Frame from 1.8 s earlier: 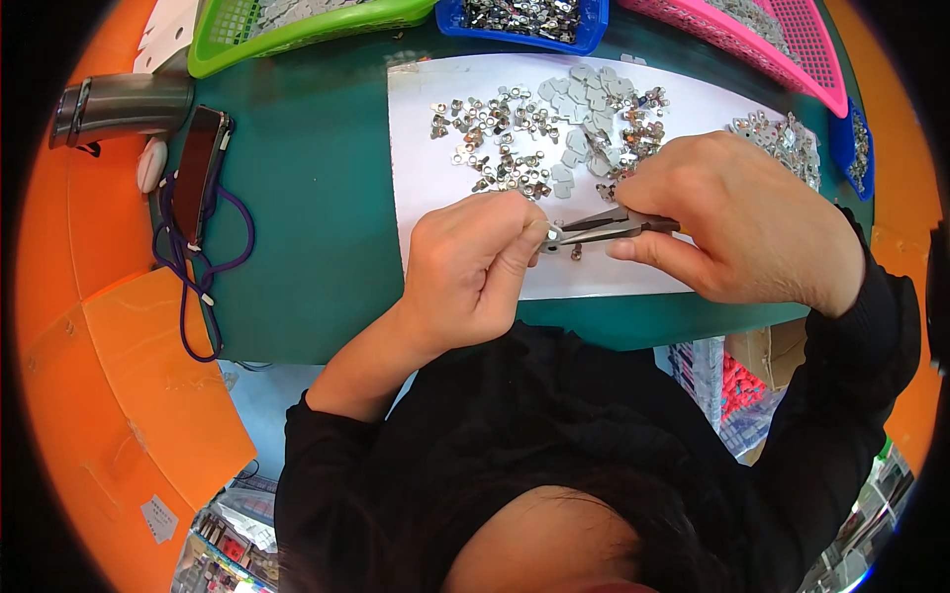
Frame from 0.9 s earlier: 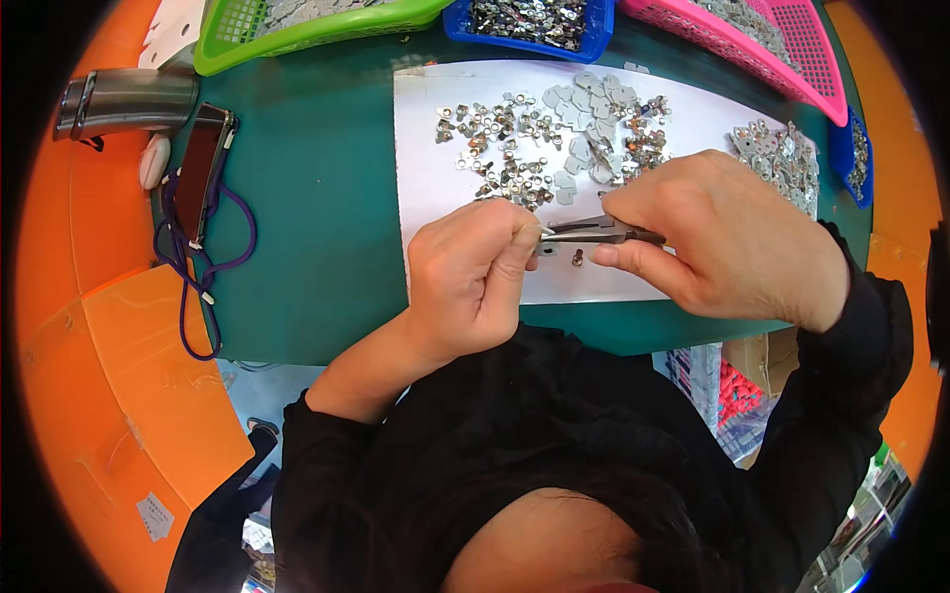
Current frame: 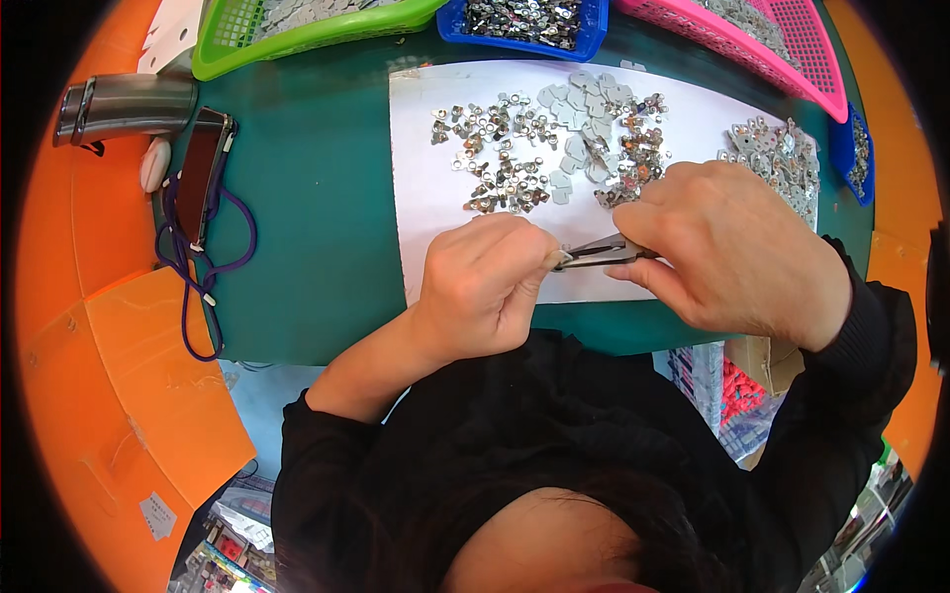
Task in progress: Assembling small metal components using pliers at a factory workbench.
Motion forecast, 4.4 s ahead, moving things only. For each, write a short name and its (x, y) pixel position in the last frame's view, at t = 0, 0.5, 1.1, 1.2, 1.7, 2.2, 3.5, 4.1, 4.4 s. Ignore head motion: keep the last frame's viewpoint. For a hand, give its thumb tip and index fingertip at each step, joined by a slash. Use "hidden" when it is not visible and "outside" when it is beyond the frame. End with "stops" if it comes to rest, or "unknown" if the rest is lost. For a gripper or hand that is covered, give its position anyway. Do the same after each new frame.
yellow-handled needle-nose pliers: (623, 249) (624, 251) (625, 243) (622, 243) (616, 246) (615, 248) (613, 257) (656, 254) (706, 201)
grey plate with metal fittings: (561, 258) (565, 260) (564, 258) (561, 259) (556, 258) (555, 259) (572, 266) (552, 223) (692, 186)
left hand: (544, 254)/(540, 261) (548, 260)/(545, 266) (545, 238)/(537, 267) (543, 235)/(536, 266) (537, 231)/(537, 263) (539, 231)/(533, 261) (564, 250)/(565, 240) (559, 243)/(572, 184) (513, 244)/(514, 152)
right hand: (639, 265)/(661, 236) (638, 275)/(670, 248) (629, 268)/(663, 249) (629, 266)/(661, 247) (617, 270)/(655, 259) (613, 275)/(652, 264) (643, 234)/(652, 223) (593, 237)/(604, 212) (676, 183)/(689, 177)

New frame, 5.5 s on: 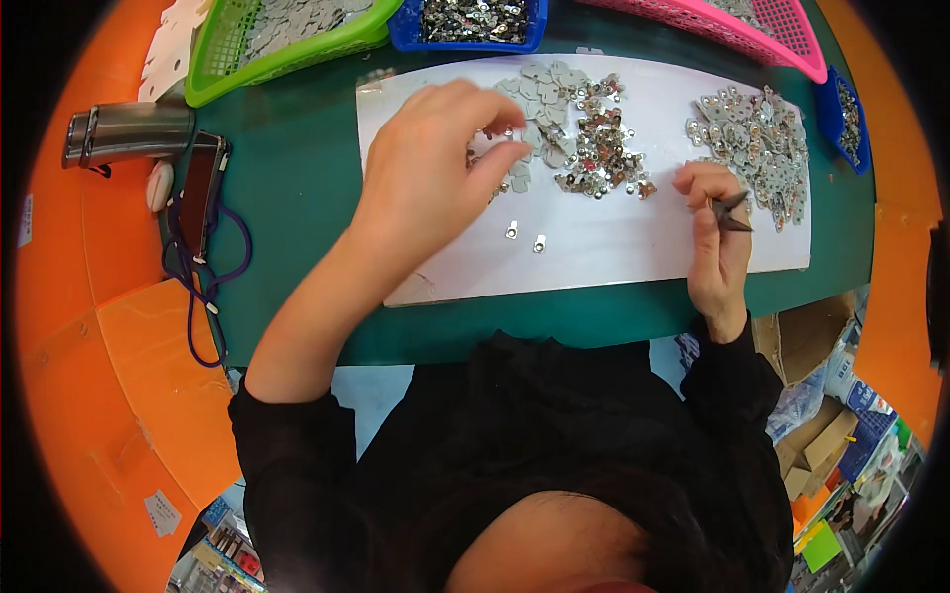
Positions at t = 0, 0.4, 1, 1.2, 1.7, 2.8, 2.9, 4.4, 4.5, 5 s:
yellow-handled needle-nose pliers: (724, 213) (736, 185) (705, 224) (671, 213) (599, 273) (527, 251) (532, 249) (607, 221) (619, 207) (611, 205)
flat grey plate: hidden hidden hidden (527, 175) (524, 204) (433, 225) (433, 226) (511, 229) (503, 229) (526, 263)
small silver metal terminal: (539, 243) (539, 243) (539, 243) (539, 243) hidden hidden hidden (532, 213) (540, 219) (542, 240)
left hand: (519, 156)/(514, 138) (537, 123)/(544, 103) (521, 141)/(535, 119) (517, 180)/(531, 150) (520, 212)/(525, 175) (415, 227)/(417, 201) (415, 226)/(419, 200) (503, 239)/(491, 221) (497, 241)/(485, 223) (509, 271)/(501, 272)
right hand: (701, 202)/(693, 196) (703, 190)/(703, 163) (687, 207)/(681, 194) (667, 205)/(659, 186) (553, 245)/(565, 211) (549, 234)/(531, 217) (551, 233)/(534, 216) (557, 208)/(555, 205) (560, 210)/(559, 209) (556, 232)/(563, 229)

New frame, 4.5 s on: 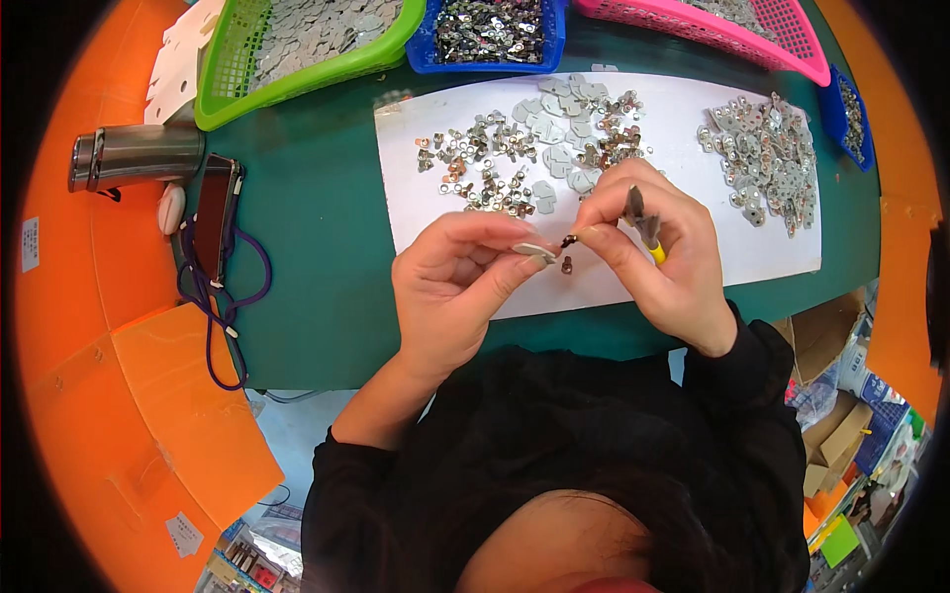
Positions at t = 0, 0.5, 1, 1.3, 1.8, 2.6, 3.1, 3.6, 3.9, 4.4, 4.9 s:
yellow-handled needle-nose pliers: (646, 228) (640, 227) (619, 265) (612, 303) (594, 295) (579, 240) (591, 261) (581, 267) (572, 252) (575, 241) (565, 237)
flat grey plate: (534, 252) (557, 285) (556, 292) (544, 276) (536, 265) (507, 245) (503, 228) (509, 244) (504, 230) (511, 224) (504, 220)
small silver metal terminal: (568, 240) (572, 262) (563, 285) (554, 269) hidden hidden hidden hidden hidden hidden hidden
left hand: (528, 264)/(517, 247) (540, 292)/(534, 295) (541, 293)/(535, 292) (538, 282)/(518, 274) (534, 256)/(541, 243) (511, 244)/(517, 244) (495, 222)/(524, 229) (509, 244)/(518, 247) (503, 231)/(514, 239) (513, 225)/(523, 243) (502, 223)/(522, 240)
right hand: (589, 232)/(589, 231) (587, 255)/(593, 251) (593, 277)/(587, 257) (564, 286)/(571, 252) (577, 268)/(575, 248) (590, 255)/(588, 215) (596, 273)/(611, 292) (577, 257)/(593, 325) (578, 266)/(605, 265) (580, 259)/(591, 246) (565, 253)/(584, 246)

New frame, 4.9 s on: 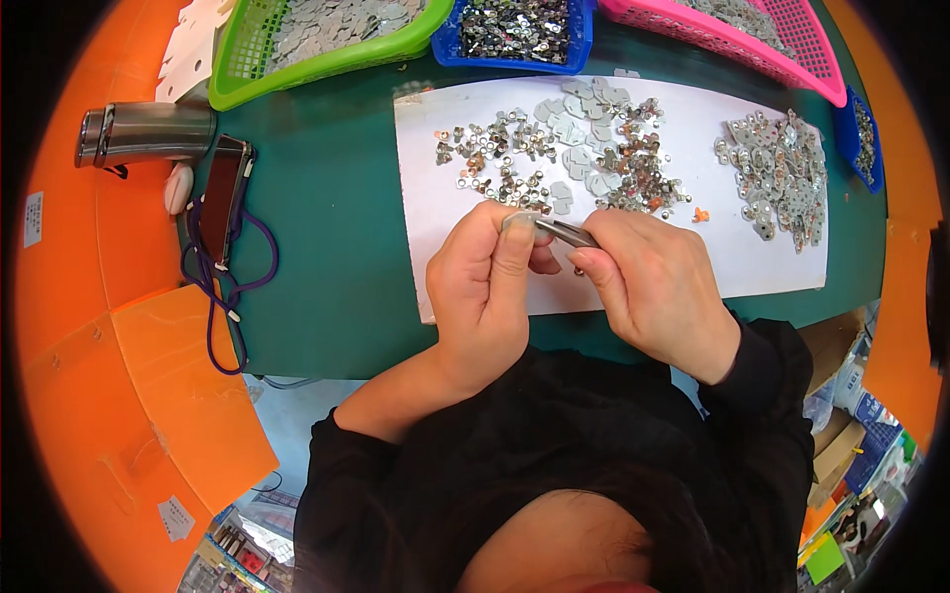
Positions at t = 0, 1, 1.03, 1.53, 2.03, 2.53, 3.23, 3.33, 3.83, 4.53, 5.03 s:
yellow-handled needle-nose pliers: (580, 239) (636, 164) (651, 165) (644, 212) (663, 209) (657, 228) (690, 260) (678, 264) (658, 249) (668, 232) (653, 232)
flat grey plate: (522, 218) (528, 203) (528, 202) (519, 199) (536, 208) (579, 246) (572, 240) (584, 256) (580, 257) (580, 256) (574, 239)
small metal contact clip: hidden hidden hidden hidden hidden hidden (637, 236) (611, 254) (586, 236) (594, 242) (578, 232)
left hand: (521, 221)/(538, 240) (515, 195)/(504, 190) (517, 195)/(506, 191) (499, 189)/(497, 188) (527, 203)/(519, 199) (578, 253)/(572, 244) (564, 242)/(560, 220) (571, 254)/(573, 226) (571, 263)/(574, 208) (573, 267)/(583, 223) (561, 248)/(568, 217)
right hand: (580, 255)/(599, 249) (625, 169)/(629, 150) (627, 167)/(632, 150) (634, 220)/(632, 183) (659, 216)/(650, 187) (655, 230)/(654, 207) (669, 251)/(651, 232) (646, 254)/(631, 242) (616, 249)/(607, 241) (616, 252)/(612, 245) (594, 258)/(598, 227)

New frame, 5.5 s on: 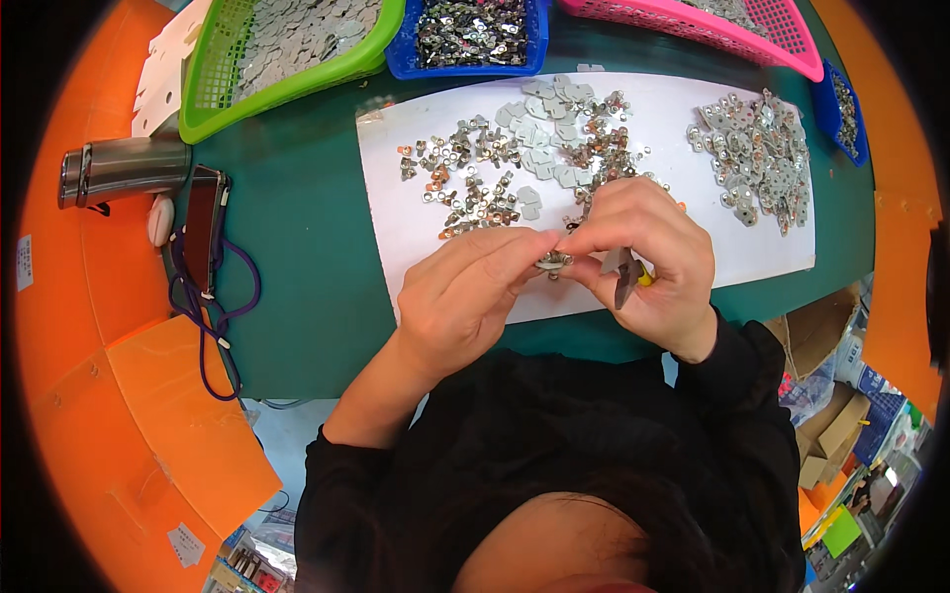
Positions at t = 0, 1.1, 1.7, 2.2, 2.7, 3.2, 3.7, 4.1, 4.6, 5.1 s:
yellow-handled needle-nose pliers: (629, 271) (553, 121) (517, 144) (536, 135) (572, 179) (593, 242) (605, 268) (617, 241) (569, 223) (572, 245)
flat grey plate: (552, 264) (451, 197) (450, 197) (445, 196) (519, 229) (523, 251) (534, 258) (535, 258) (496, 241) (508, 258)
small metal ring clip: hidden hidden hidden hidden (515, 204) (530, 237) (535, 250) (540, 250) (503, 230) (514, 247)
left hand: (532, 256)/(545, 232) (446, 199)/(440, 196) (444, 197)/(442, 194) (435, 196)/(433, 192) (507, 237)/(504, 220) (516, 248)/(519, 233) (523, 249)/(527, 227) (523, 261)/(528, 231) (493, 243)/(491, 221) (501, 251)/(505, 229)
right hand: (564, 264)/(576, 239) (553, 144)/(543, 114) (529, 155)/(523, 128) (539, 147)/(533, 119) (547, 199)/(548, 170) (588, 239)/(561, 218) (576, 256)/(563, 235) (546, 272)/(551, 228) (548, 261)/(575, 197) (553, 277)/(579, 216)

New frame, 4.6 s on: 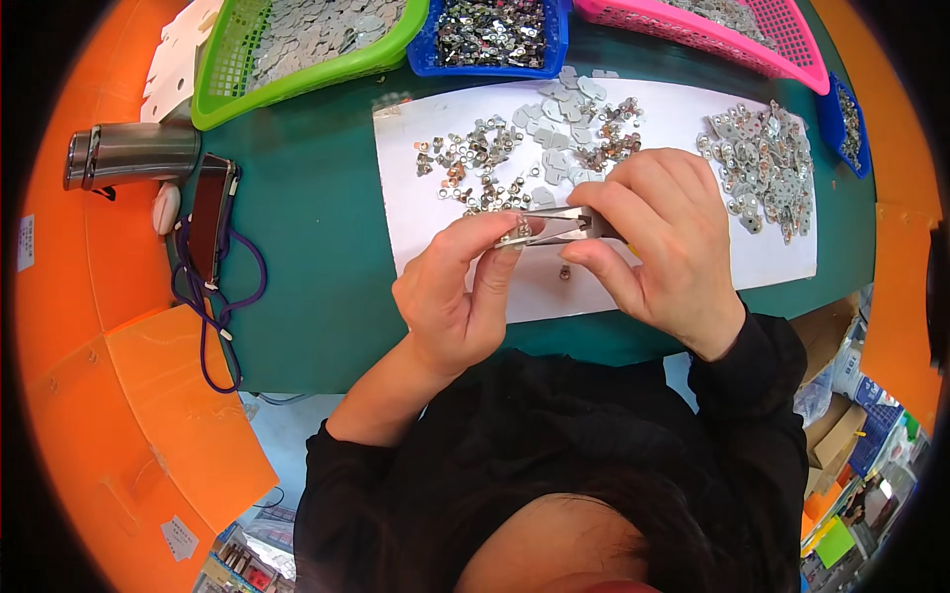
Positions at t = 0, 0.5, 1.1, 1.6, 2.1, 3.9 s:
yellow-handled needle-nose pliers: (585, 224) (587, 245) (583, 255) (600, 287) (595, 288) (606, 249)
flat grey plate: (514, 239) (525, 256) (530, 261) (526, 265) (537, 276) (559, 269)
small metal ring clip: (521, 228) (531, 245) hidden hidden hidden hidden
left hand: (510, 241)/(510, 219) (517, 249)/(523, 227) (516, 257)/(522, 249) (510, 253)/(516, 255) (515, 258)/(526, 264) (542, 263)/(537, 268)
right hand: (563, 261)/(592, 199) (567, 276)/(594, 218) (564, 292)/(591, 241) (594, 284)/(600, 314) (582, 277)/(609, 332) (622, 266)/(661, 245)

